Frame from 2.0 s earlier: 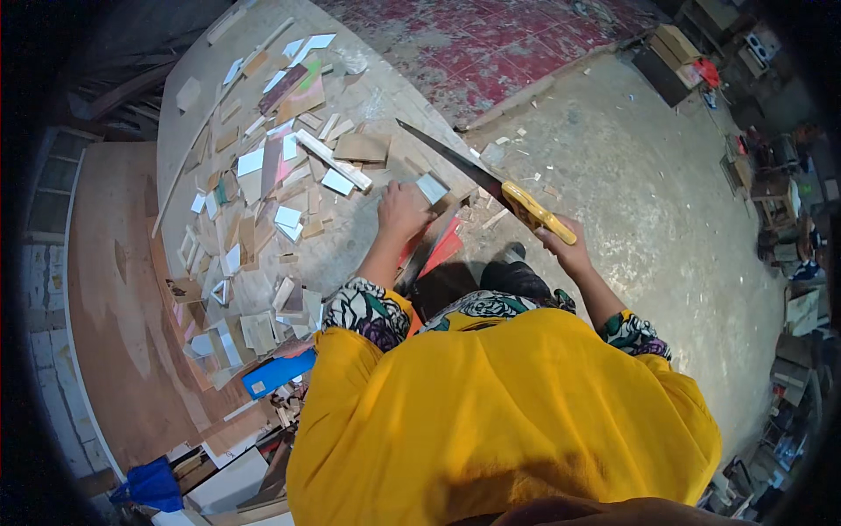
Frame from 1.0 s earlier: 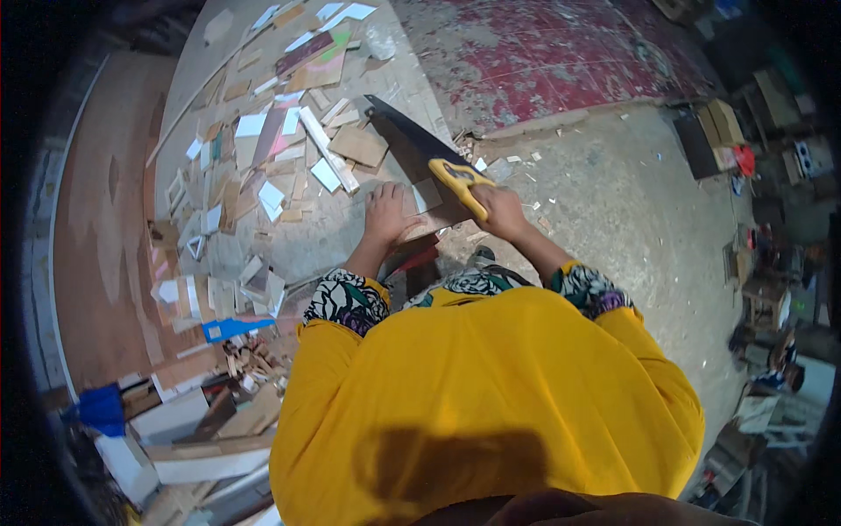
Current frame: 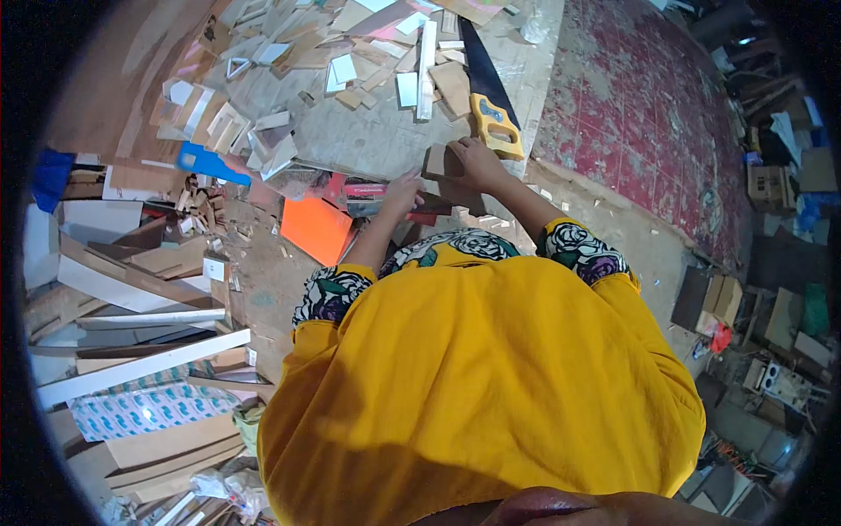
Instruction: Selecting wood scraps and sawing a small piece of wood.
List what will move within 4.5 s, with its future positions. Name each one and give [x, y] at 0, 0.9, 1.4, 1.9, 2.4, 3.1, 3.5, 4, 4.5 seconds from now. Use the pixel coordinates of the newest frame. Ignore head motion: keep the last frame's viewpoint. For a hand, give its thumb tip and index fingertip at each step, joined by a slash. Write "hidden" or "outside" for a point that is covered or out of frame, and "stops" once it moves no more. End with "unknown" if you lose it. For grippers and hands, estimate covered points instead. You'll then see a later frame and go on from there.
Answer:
hand saw with yellow handle: [486, 89] [486, 89] [486, 89] [486, 89] [486, 89] [480, 88] [480, 83] [526, 179] [469, 230]
small white-faced wood piece: [455, 167] [455, 163] [455, 163] [451, 165] [449, 162] [473, 172] [473, 172] [471, 169] [480, 169]
left hand: [420, 185]/[421, 172] [432, 181]/[432, 167] [428, 169]/[432, 172] [432, 170]/[429, 176] [433, 161]/[433, 134] [442, 164]/[448, 159] [436, 179]/[445, 158] [437, 178]/[453, 150] [443, 176]/[442, 155]
right hand: [454, 181]/[451, 148] [463, 179]/[456, 144] [458, 179]/[456, 145] [457, 179]/[453, 147] [451, 178]/[449, 150] [492, 155]/[488, 140] [479, 144]/[480, 135] [523, 239]/[521, 240] [453, 284]/[451, 292]

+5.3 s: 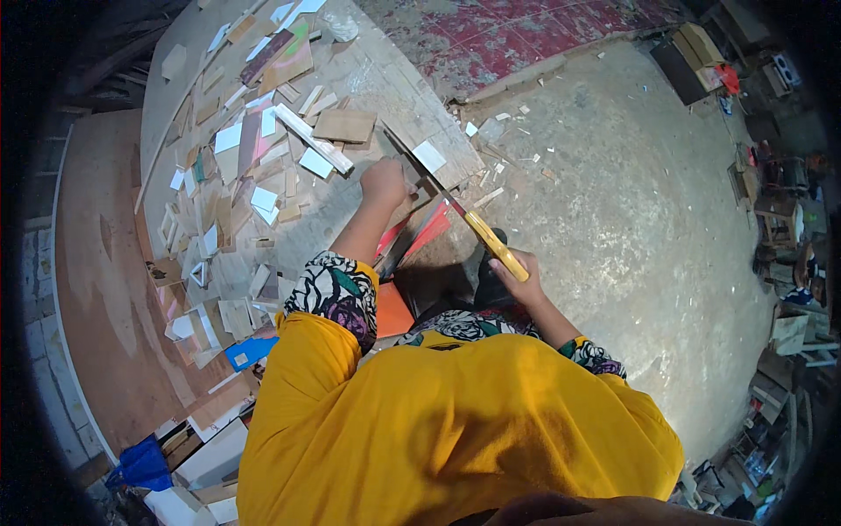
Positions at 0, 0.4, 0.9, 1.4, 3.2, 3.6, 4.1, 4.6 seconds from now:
hand saw with yellow handle: [457, 206] [445, 192] [430, 176] [426, 176] [483, 195] [481, 194] [477, 190] [472, 191]
small white-faced wood piece: [426, 159] [425, 160] [426, 158] [422, 160] [449, 145] [450, 147] stops
small brown rectangular wood block: [406, 174] [405, 175] [403, 172] [400, 175] [364, 158] stops
left hand: [413, 191]/[396, 171] [410, 191]/[396, 176] [404, 189]/[392, 171] [404, 190]/[389, 170] [440, 172]/[423, 146] [438, 174]/[425, 148] [441, 178]/[430, 152] [441, 179]/[430, 153]
right hand: [489, 259]/[495, 263] [478, 242]/[484, 247] [463, 234]/[469, 236] [455, 224]/[462, 227] [510, 264]/[522, 265] [512, 266]/[518, 265] [505, 261]/[513, 262] [496, 263]/[507, 263]

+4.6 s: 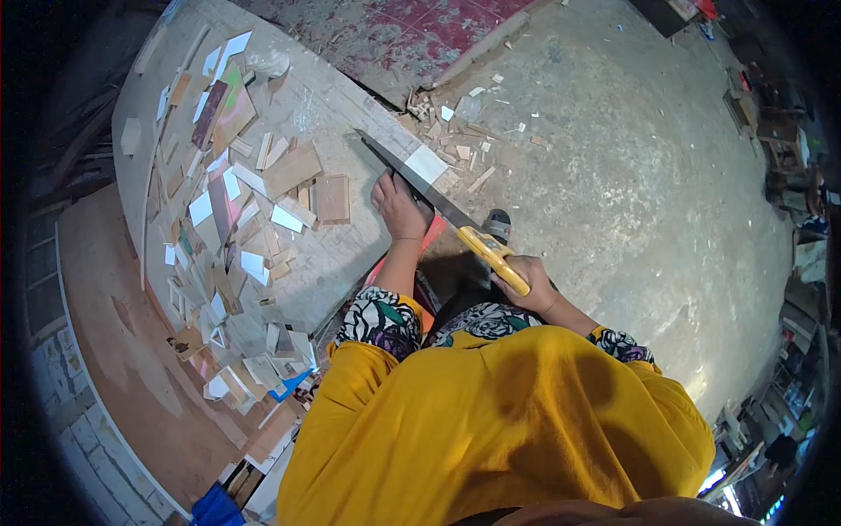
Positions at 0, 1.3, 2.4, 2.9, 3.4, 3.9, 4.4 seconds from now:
hand saw with yellow handle: [449, 213] [442, 206] [449, 211] [449, 211] [443, 202] [439, 193] [431, 185]
right hand: [492, 278]/[504, 274] [485, 271]/[495, 268] [486, 271]/[493, 270] [484, 266]/[492, 264] [481, 258]/[486, 257] [482, 255]/[489, 255] [475, 244]/[480, 242]

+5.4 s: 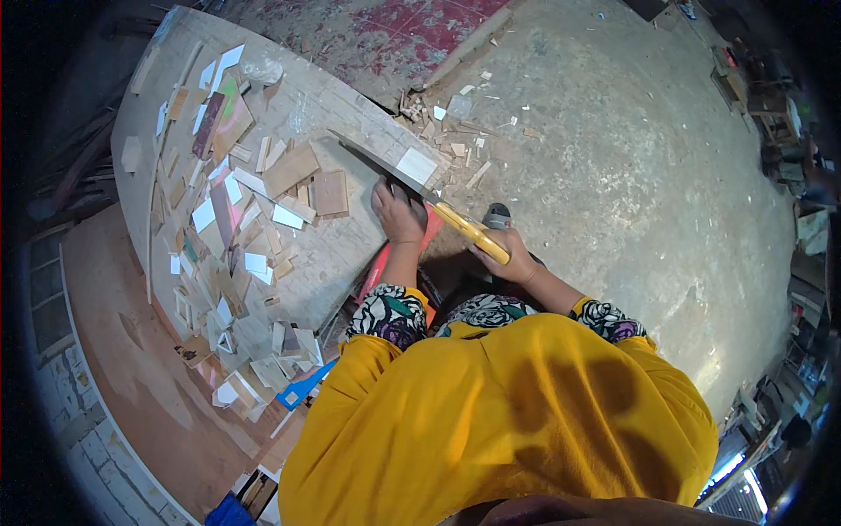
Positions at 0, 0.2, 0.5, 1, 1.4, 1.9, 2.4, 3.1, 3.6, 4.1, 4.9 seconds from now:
hand saw with yellow handle: [423, 193] [431, 200] [433, 196] [444, 166] [451, 161] [443, 149] [451, 140] [451, 156] [444, 153] [447, 149] [469, 179]
small white-faced wood piece: [415, 167] [423, 173] [422, 168] [436, 141] [438, 134] [437, 132] [431, 133] [435, 131] [435, 131] [430, 129] [431, 142]
left hand: [408, 197]/[397, 183] [414, 198]/[404, 180] [416, 197]/[407, 177] [427, 162]/[405, 139] [431, 156]/[405, 131] [430, 155]/[405, 132] [434, 151]/[406, 129] [434, 152]/[406, 129] [432, 152]/[407, 130] [430, 150]/[404, 129] [430, 167]/[407, 142]
right hand: [473, 250]/[478, 247] [479, 256]/[485, 255] [478, 252]/[486, 252] [484, 223]/[493, 225] [485, 213]/[492, 216] [486, 202]/[494, 203] [494, 193]/[502, 195] [499, 210]/[503, 207] [487, 205]/[494, 205] [490, 197]/[501, 198] [517, 237]/[530, 239]

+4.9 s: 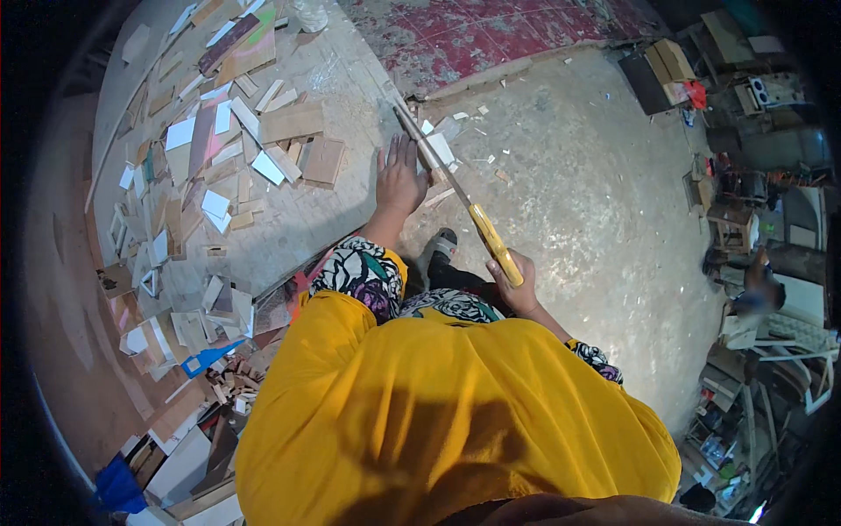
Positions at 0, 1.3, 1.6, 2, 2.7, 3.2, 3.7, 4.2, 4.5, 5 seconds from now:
hand saw with yellow handle: [463, 196] [414, 190] [418, 201] [438, 237] [434, 215] [437, 221] [435, 213] [449, 214] [492, 208] [528, 170]
small white-faced wood piece: [435, 150] [413, 166] [412, 165] [407, 165] [405, 156] [405, 159] [406, 152] [402, 149] [399, 152] [396, 176]
left hand: [423, 172]/[413, 141] [399, 189]/[393, 166] [397, 188]/[395, 166] [391, 185]/[389, 164] [393, 180]/[385, 160] [392, 182]/[387, 161] [396, 180]/[389, 160] [394, 176]/[383, 153] [394, 171]/[379, 140] [377, 173]/[409, 156]
right hand: [488, 261]/[498, 266] [435, 261]/[441, 260] [439, 272]/[444, 271] [456, 298]/[461, 297] [459, 285]/[464, 283] [459, 279]/[464, 277] [463, 282]/[469, 282] [480, 280]/[485, 281] [531, 276]/[527, 275] [559, 233]/[557, 237]

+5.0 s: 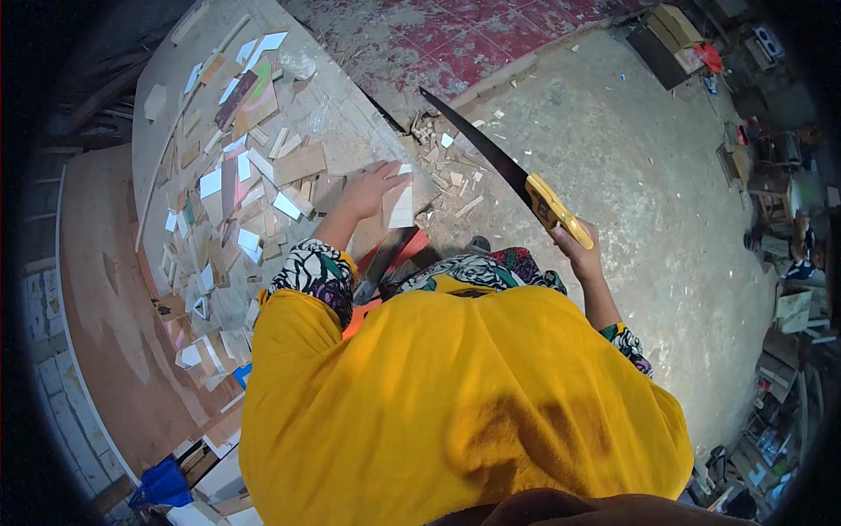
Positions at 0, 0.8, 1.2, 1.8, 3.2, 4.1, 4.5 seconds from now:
hand saw with yellow handle: [513, 171] [472, 208] [470, 210] [480, 224] [464, 224] [480, 213] [481, 212]
small white-faced wood piece: [399, 197] [417, 178] [394, 187] [420, 192] [442, 157] stops
left hand: [383, 197]/[408, 177] [404, 193]/[393, 171] [381, 195]/[372, 193] [394, 191]/[412, 172] [434, 179]/[424, 152] [429, 175]/[414, 153] [430, 177]/[413, 154]
right hand: [554, 230]/[556, 234] [503, 269]/[505, 267] [495, 275]/[498, 275] [495, 293]/[497, 291] [482, 294]/[489, 296] [515, 271]/[519, 274] [518, 268]/[521, 272]

